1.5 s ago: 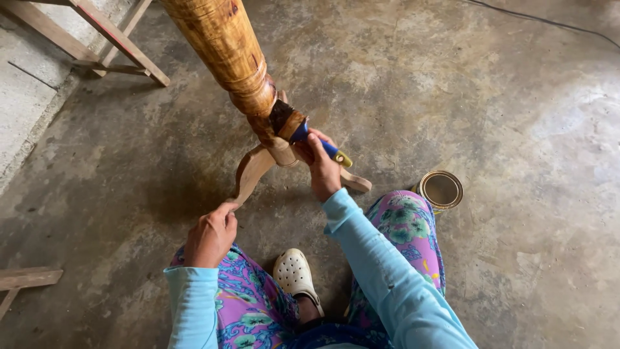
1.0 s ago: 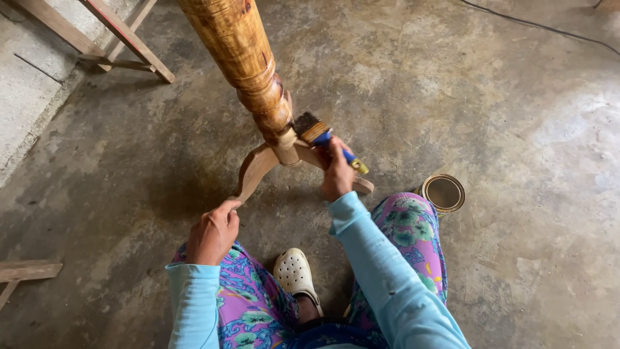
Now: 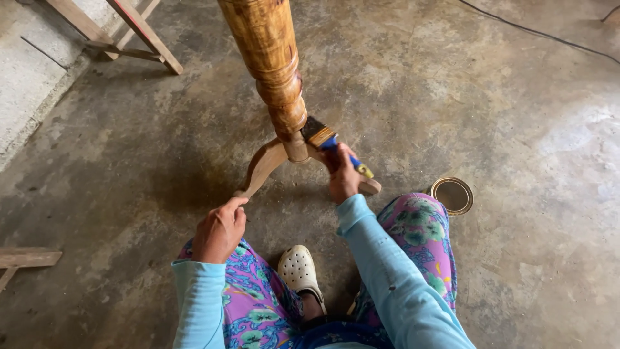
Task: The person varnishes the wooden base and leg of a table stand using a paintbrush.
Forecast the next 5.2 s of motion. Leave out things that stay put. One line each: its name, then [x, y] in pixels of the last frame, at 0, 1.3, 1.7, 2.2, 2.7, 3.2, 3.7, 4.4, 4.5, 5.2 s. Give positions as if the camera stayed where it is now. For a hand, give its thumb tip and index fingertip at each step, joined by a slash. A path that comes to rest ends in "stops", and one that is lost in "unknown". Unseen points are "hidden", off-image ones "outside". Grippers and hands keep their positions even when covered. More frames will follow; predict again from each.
blue-handled paintbrush: [330, 143] [331, 142] [304, 159] [326, 149] [345, 145] [330, 146] [312, 150] [305, 155] [328, 147] [339, 134]
right hand: [343, 147]/[341, 142] [345, 149]/[342, 143] [320, 162]/[317, 158] [339, 153]/[339, 149] [353, 147]/[354, 144] [340, 143]/[341, 142] [322, 149]/[323, 149] [315, 153]/[315, 153] [339, 144]/[340, 145] [350, 138]/[350, 137]

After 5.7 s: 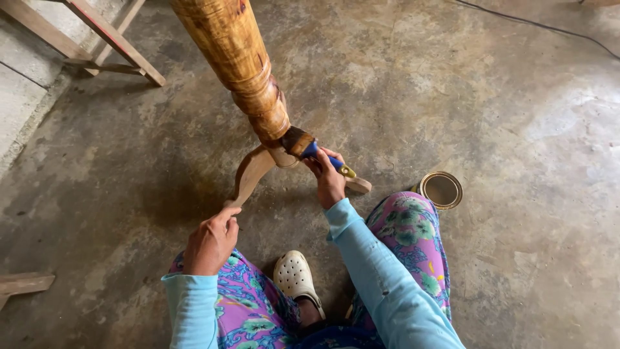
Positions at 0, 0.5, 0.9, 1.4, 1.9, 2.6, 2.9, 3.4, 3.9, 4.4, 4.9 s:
blue-handled paintbrush: [311, 150] [311, 147] [309, 154] [296, 164] [305, 155] [444, 130] [477, 135] [448, 136] [409, 133] [353, 120] [285, 143]
three-legged wooden table stand: [256, 95] [258, 97] [252, 96] [257, 95] [256, 97] [251, 96] [249, 106] [283, 81] [271, 93] [268, 89] [268, 88]
left hand: [234, 219]/[237, 209] [235, 218]/[237, 208] [232, 219]/[236, 209] [233, 219]/[236, 209] [232, 221]/[234, 211] [324, 168]/[313, 186] [323, 142]/[310, 154] [331, 154]/[322, 163] [290, 181]/[283, 169] [258, 205]/[262, 171] [265, 241]/[263, 231]
right hand: [322, 152]/[324, 149] [322, 152]/[323, 149] [322, 156]/[323, 154] [310, 164]/[309, 162] [317, 158]/[315, 155] [462, 136]/[457, 136] [499, 140]/[496, 138] [471, 135]/[469, 135] [431, 133]/[428, 132] [367, 130]/[369, 124] [299, 155]/[303, 149]

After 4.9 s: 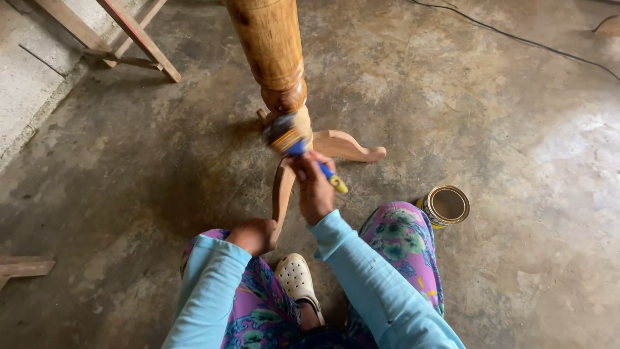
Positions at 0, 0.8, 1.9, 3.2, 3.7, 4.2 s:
blue-handled paintbrush: [297, 148] [312, 148] [346, 127] [327, 137] [335, 113] [338, 129]
three-legged wooden table stand: [284, 95] [281, 102] [284, 99] [277, 100] [280, 98] [273, 102]
right hand: [310, 160]/[315, 155] [327, 154]/[331, 151] [355, 140]/[359, 137] [343, 136]/[346, 132] [348, 109]/[350, 107] [338, 124]/[341, 121]

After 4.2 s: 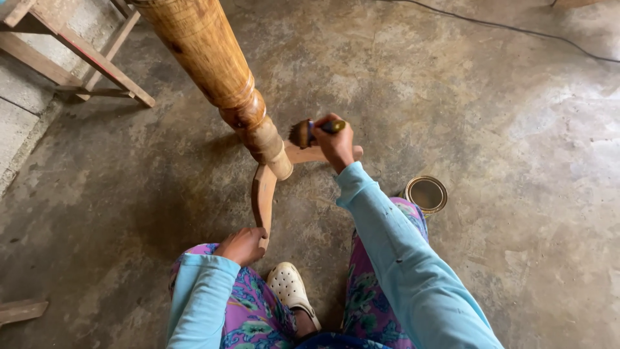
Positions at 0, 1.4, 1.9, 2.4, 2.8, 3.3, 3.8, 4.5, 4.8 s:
blue-handled paintbrush: [313, 131] [289, 143] [299, 156] [289, 156] [300, 152] [254, 185] [304, 156] [263, 185] [311, 151]
three-legged wooden table stand: [243, 111] [251, 108] [251, 108] [253, 110] [252, 110] [249, 110] [257, 112] [246, 111] [253, 112]
right hand: [312, 126]/[315, 123] [302, 148]/[306, 145] [308, 156]/[314, 155] [299, 160]/[305, 156] [308, 153]/[314, 150] [264, 187]/[269, 183] [316, 158]/[323, 157] [276, 185]/[282, 180] [324, 153]/[330, 152]

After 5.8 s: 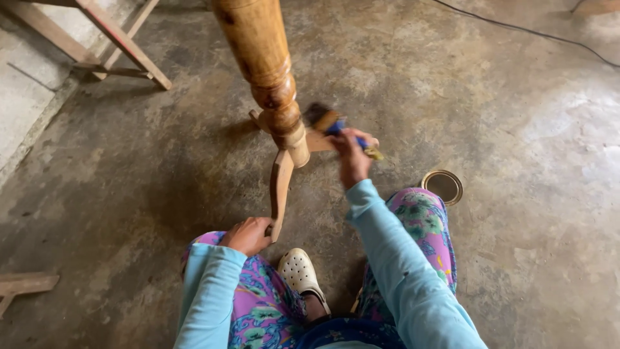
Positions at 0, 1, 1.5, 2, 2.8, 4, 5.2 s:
blue-handled paintbrush: [336, 128] [264, 168] [282, 150] [326, 132] [334, 131] [309, 151] [262, 187]
three-legged wooden table stand: [273, 92] [264, 94] [265, 92] [273, 88] [272, 92] [266, 96] [256, 99]
right hand: [349, 132]/[351, 131] [278, 167]/[283, 164] [295, 153]/[301, 152] [327, 135]/[334, 137] [341, 132]/[348, 133] [319, 149]/[326, 149] [278, 184]/[283, 181]

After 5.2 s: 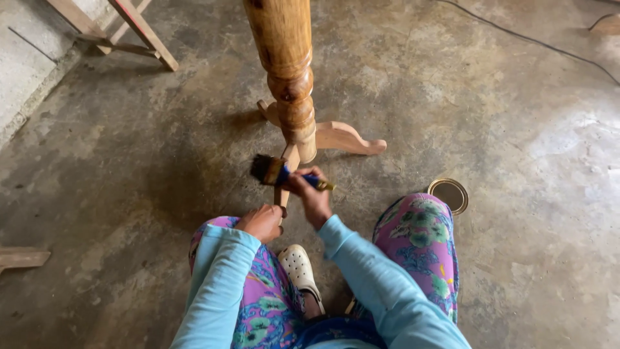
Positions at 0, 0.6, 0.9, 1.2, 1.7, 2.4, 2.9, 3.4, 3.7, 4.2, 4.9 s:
blue-handled paintbrush: [284, 174] [315, 154] [325, 142] [344, 138] [353, 139] [331, 147] [334, 149] [325, 147] [337, 148] [322, 153] [302, 157]
left hand: [278, 228]/[283, 216] [279, 227]/[282, 216] [275, 227]/[279, 214] [278, 226]/[284, 213] [275, 228]/[280, 216] [285, 226]/[289, 213] [285, 229]/[285, 217] [262, 222]/[258, 214] [303, 217]/[303, 209] [277, 209]/[276, 204] [252, 224]/[250, 217]
right hand: [300, 174]/[306, 171] [320, 161]/[324, 158] [331, 148]/[336, 148] [362, 139]/[368, 142] [365, 145]/[369, 145] [340, 154]/[346, 153] [346, 150]/[350, 151] [334, 156]/[340, 154] [347, 151]/[351, 150] [335, 158]/[339, 156] [312, 161]/[318, 159]

